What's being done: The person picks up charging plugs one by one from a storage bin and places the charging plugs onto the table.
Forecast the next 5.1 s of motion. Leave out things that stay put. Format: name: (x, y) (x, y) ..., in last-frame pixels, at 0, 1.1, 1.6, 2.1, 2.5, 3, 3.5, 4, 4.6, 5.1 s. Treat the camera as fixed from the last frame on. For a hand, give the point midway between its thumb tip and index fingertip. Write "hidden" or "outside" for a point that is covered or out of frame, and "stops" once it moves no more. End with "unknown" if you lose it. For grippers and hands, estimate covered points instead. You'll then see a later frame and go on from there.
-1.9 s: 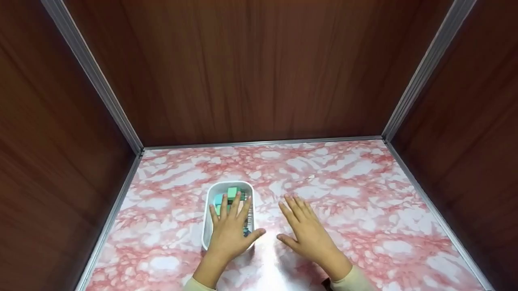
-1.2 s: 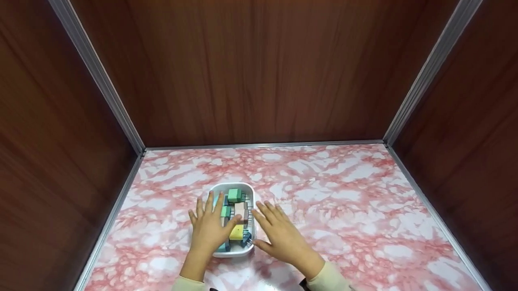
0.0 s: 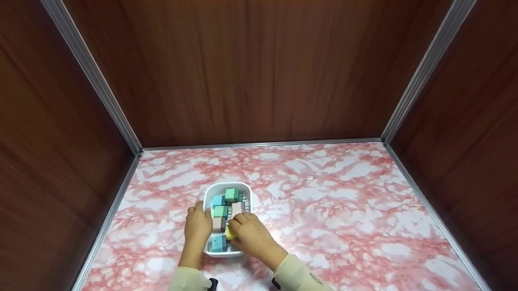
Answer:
yellow charging plug: (230, 233) (230, 233) (239, 222) (259, 220) (265, 209) (260, 201) (258, 198) stops
right hand: (236, 228) (238, 231) (243, 219) (262, 215) (269, 205) (265, 201) (264, 194) (264, 194) (263, 193) (264, 190)

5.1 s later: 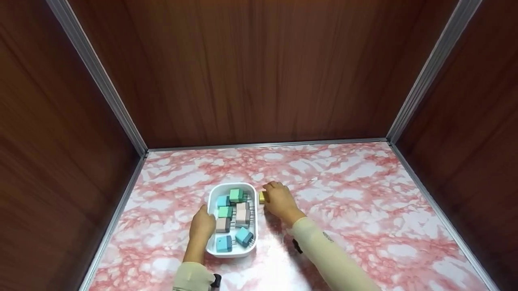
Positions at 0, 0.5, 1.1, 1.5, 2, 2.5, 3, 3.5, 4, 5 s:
right hand: (268, 190) (266, 189) (254, 193) (245, 204) (242, 210) (244, 214) (245, 214) (245, 214) (241, 214) (249, 207)

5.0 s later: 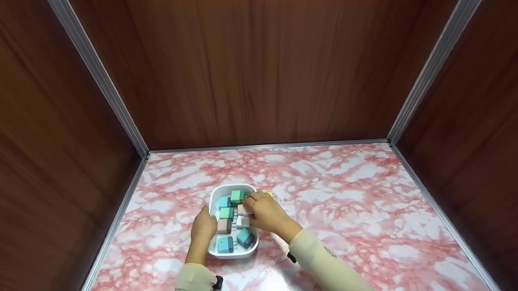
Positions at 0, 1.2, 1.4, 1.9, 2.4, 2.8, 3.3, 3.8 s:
pink charging plug: (248, 210) (263, 206) (265, 207) hidden hidden hidden hidden hidden
right hand: (250, 207) (268, 202) (268, 203) (268, 204) (269, 207) stops

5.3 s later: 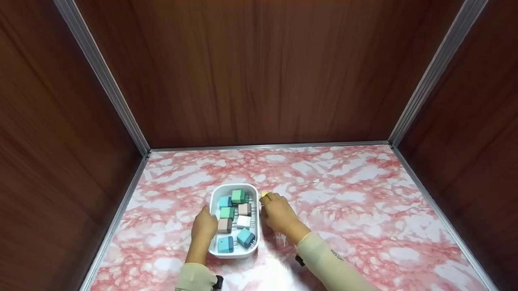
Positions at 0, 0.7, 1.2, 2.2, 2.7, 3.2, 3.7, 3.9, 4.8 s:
right hand: (267, 203) (263, 203) (256, 208) (249, 224) (250, 228) (249, 232) stops

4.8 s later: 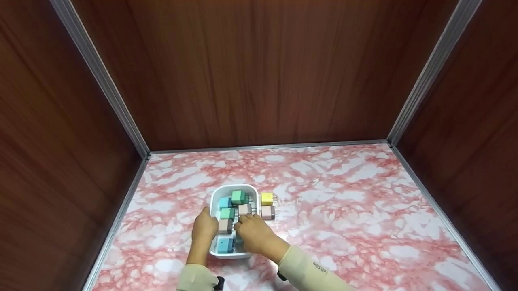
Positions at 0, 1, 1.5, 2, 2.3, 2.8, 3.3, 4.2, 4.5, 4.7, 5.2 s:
blue charging plug: (239, 238) (245, 228) (253, 221) (263, 217) (266, 217) (267, 219) (266, 221) (265, 227) stops
right hand: (247, 233) (251, 223) (258, 216) (268, 213) (271, 212) (273, 215) (271, 219) (271, 224) stops

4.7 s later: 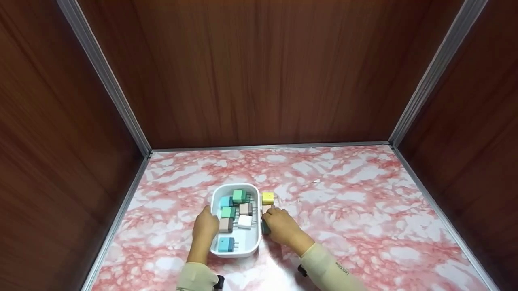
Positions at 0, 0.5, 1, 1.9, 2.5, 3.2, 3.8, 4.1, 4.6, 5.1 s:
right hand: (271, 225) (271, 225) (271, 225) (264, 213) (246, 219) (233, 236) (232, 239) stops

